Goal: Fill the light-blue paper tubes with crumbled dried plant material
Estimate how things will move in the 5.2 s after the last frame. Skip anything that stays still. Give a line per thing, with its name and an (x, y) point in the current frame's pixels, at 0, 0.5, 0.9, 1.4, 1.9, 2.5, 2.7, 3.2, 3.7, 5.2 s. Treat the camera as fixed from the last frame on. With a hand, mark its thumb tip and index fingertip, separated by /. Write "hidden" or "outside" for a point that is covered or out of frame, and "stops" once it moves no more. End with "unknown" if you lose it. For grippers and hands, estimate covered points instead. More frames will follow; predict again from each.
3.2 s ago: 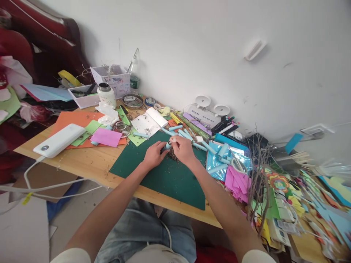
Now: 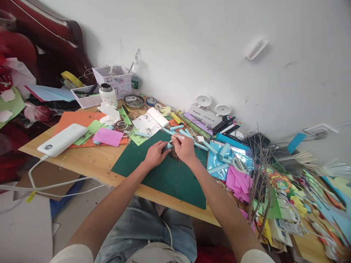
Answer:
right hand: (172, 138)/(169, 142) (173, 139)/(174, 147) (175, 140)/(176, 147) (174, 137)/(175, 144) (173, 136)/(175, 143) (174, 136)/(175, 144) (173, 136)/(174, 144) (174, 139)/(174, 146) stops

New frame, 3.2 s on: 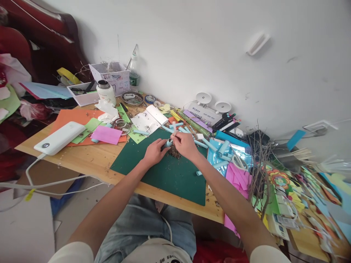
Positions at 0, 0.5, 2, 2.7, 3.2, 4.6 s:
narrow white paper strip: (175, 131) (177, 133) (181, 134) (178, 135) (175, 134) (191, 157)
right hand: (173, 137)/(174, 144) (174, 136)/(175, 143) (175, 137)/(176, 144) (172, 138)/(172, 145) (174, 136)/(173, 143) (189, 161)/(188, 161)

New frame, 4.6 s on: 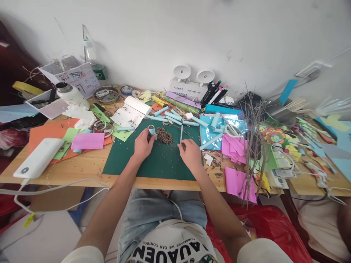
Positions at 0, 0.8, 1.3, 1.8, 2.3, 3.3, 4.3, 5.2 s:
narrow white paper strip: (181, 139) (181, 158) stops
right hand: (180, 144)/(179, 144) (173, 135)/(167, 133) (171, 136)/(168, 135) (174, 137)/(170, 132) (170, 139)/(167, 133) (167, 140)/(167, 134) (173, 130)/(170, 130) (160, 131)/(155, 128)

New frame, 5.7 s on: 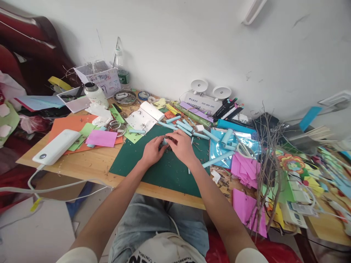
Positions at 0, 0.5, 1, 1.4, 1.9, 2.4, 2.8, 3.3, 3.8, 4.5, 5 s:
narrow white paper strip: (189, 170) (189, 170) (189, 170) (189, 170) (189, 170) (189, 170) (188, 156) (192, 148) (184, 124) (184, 118) (183, 117)
right hand: (167, 139)/(164, 136) (170, 139)/(166, 137) (167, 142)/(165, 140) (169, 143)/(165, 139) (168, 141)/(165, 138) (164, 141)/(163, 141) (184, 146)/(186, 151) (190, 150)/(191, 155) (175, 132)/(174, 133) (172, 133)/(170, 134) (170, 133)/(169, 135)

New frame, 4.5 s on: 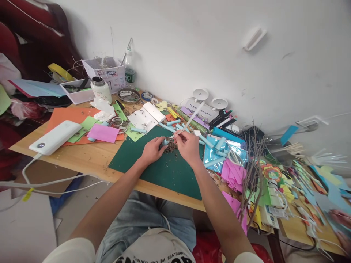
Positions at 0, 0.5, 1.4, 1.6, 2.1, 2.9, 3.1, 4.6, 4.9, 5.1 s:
narrow white paper strip: (188, 123) (187, 122) (182, 120) (179, 121) (184, 121) (177, 120) (178, 120) (179, 121) stops

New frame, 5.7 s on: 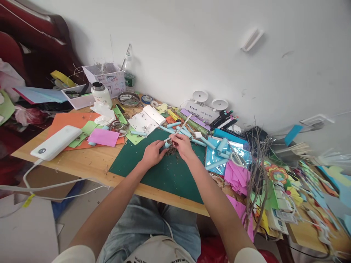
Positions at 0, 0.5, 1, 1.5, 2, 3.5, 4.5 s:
narrow white paper strip: (183, 126) (193, 126) (176, 123) (183, 121) (173, 122) (175, 122) (172, 121)
right hand: (170, 134)/(170, 137) (177, 135)/(175, 137) (173, 138)/(170, 140) (173, 135)/(170, 137) (171, 138)/(168, 140) stops

